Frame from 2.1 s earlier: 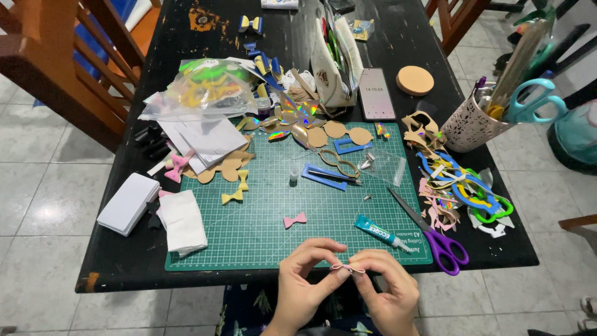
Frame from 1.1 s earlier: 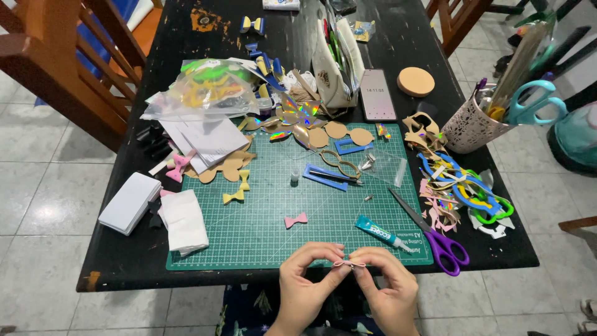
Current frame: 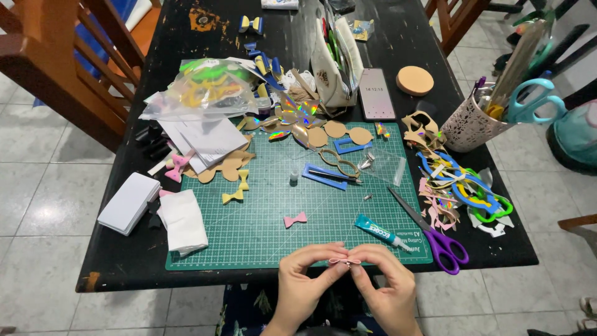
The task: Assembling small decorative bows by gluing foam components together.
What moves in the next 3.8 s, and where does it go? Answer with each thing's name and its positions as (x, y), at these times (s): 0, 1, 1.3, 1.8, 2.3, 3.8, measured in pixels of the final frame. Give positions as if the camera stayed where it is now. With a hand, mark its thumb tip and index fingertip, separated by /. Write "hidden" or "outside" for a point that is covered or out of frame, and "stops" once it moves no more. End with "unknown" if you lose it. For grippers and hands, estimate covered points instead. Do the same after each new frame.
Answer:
left hand: (348, 264)/(346, 260) (346, 264)/(343, 258) (343, 259)/(343, 254) (317, 249)/(343, 251) (344, 258)/(348, 256) (342, 266)/(346, 265)
right hand: (352, 264)/(350, 261) (353, 264)/(350, 262) (346, 271)/(356, 252) (347, 266)/(352, 253) (345, 267)/(349, 258) (344, 274)/(353, 266)

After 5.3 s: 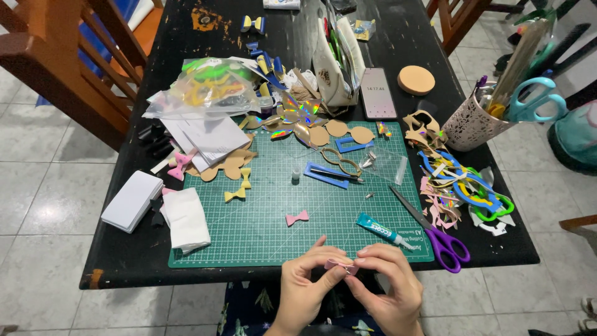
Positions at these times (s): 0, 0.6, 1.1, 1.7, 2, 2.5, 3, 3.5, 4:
left hand: (348, 267)/(349, 265) (347, 267)/(349, 268) (348, 267)/(350, 270) (348, 263)/(349, 264) (341, 261)/(342, 258) (336, 257)/(337, 257) (335, 257)/(340, 251) (345, 257)/(348, 251) (349, 259)/(352, 257)
right hand: (347, 274)/(359, 262) (346, 273)/(357, 261) (347, 274)/(356, 262) (350, 270)/(358, 259) (349, 269)/(358, 260) (348, 265)/(355, 253) (353, 257)/(347, 259) stops

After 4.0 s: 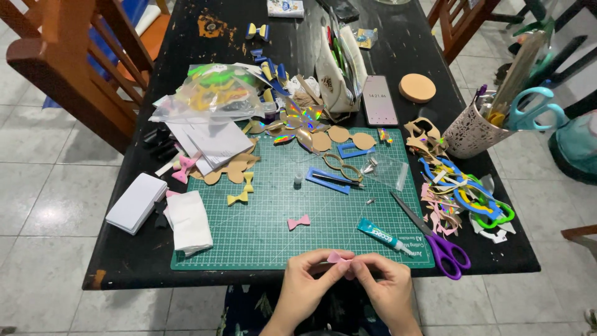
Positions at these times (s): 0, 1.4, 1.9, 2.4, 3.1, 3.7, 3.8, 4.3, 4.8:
pink foam bow with clip: (340, 261) (244, 218) stops
pink foam bow: (298, 222) (295, 220) (304, 223) (313, 237) (318, 241) stops
right hand: (353, 262)/(348, 266) (306, 227)/(304, 207) (313, 230)/(312, 216) (322, 242)/(323, 231) (373, 203)/(372, 200) (376, 219)/(373, 212) (373, 235)/(365, 227) (340, 286)/(339, 284) (337, 288)/(334, 282)

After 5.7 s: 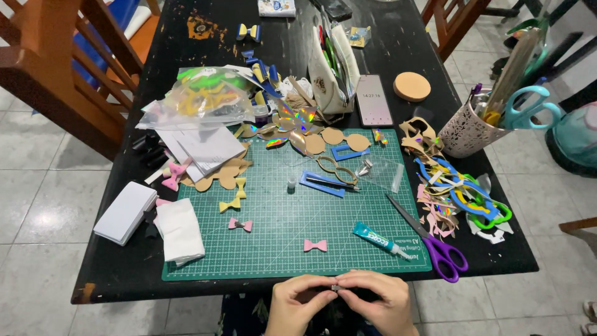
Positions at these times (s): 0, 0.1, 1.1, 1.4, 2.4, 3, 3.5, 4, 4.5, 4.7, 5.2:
small metal hair clip: (335, 287) (335, 287) (330, 277) (330, 276) (327, 277) (329, 282) stops
teal glue tube: (377, 239) (377, 239) (361, 229) (378, 226) (379, 261) (371, 282) (368, 289) (365, 291) (370, 291) (372, 292) (375, 290)
left hand: (336, 293)/(336, 282) (335, 292)/(336, 282) (328, 281)/(329, 274) (328, 278)/(329, 272) (329, 280)/(328, 273) (332, 284)/(331, 275) stops
right hand: (339, 290)/(340, 284) (339, 291)/(340, 284) (369, 227)/(368, 224) (372, 228)/(371, 223) (415, 251)/(404, 246) (404, 282)/(401, 278) (397, 291)/(395, 284) (391, 297)/(392, 288) (394, 294)/(394, 286) stops

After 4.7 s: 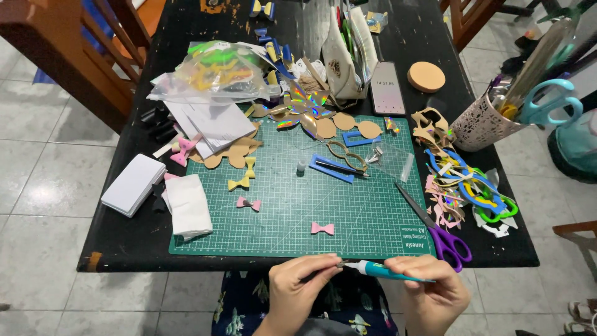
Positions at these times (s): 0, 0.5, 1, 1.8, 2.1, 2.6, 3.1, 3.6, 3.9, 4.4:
small metal hair clip: (340, 264) (342, 264) (335, 261) (336, 255) (342, 257) (348, 258) (350, 258) (358, 262) (375, 263) (374, 259)
teal glue tube: (385, 272) (388, 270) (412, 255) (382, 224) stops
left hand: (340, 268)/(339, 259) (341, 268)/(339, 259) (334, 265)/(332, 257) (334, 260)/(334, 251) (339, 259)/(340, 252) (341, 260)/(346, 255) (341, 258)/(347, 254) (349, 269)/(358, 256) (318, 241)/(316, 223) (324, 237)/(321, 227)
right hand: (407, 278)/(406, 271) (409, 275)/(409, 268) (435, 248)/(422, 239) (347, 252)/(348, 254) (343, 260)/(345, 256) (346, 260)/(348, 257) (347, 258)/(350, 256) (354, 260)/(358, 258) (370, 259)/(375, 261) (372, 258)/(375, 256)

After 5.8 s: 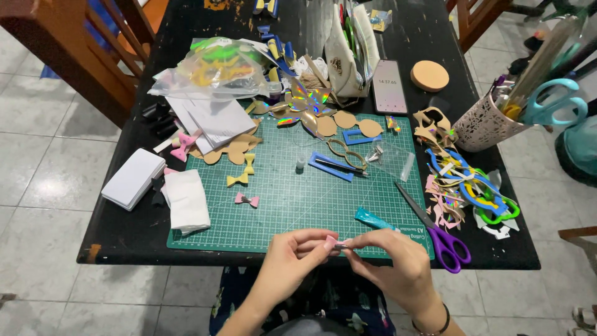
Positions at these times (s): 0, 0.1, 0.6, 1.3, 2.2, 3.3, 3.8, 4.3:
pink foam bow: (337, 244) (337, 244) (342, 245) (347, 249) (357, 271) stops
small metal hair clip: (341, 247) (342, 247) (345, 247) (353, 251) (359, 274) stops
left hand: (334, 243)/(340, 237) (334, 244)/(340, 238) (336, 247)/(342, 241) (349, 252)/(351, 245) (353, 272)/(355, 268) (347, 270)/(351, 267) (344, 271)/(345, 270) (346, 271)/(347, 270)
right hand: (345, 252)/(355, 245) (346, 252)/(356, 244) (350, 252)/(360, 246) (357, 256)/(363, 251) (355, 280)/(362, 265) (355, 277)/(361, 268) (351, 278)/(359, 270) (352, 279)/(360, 273)

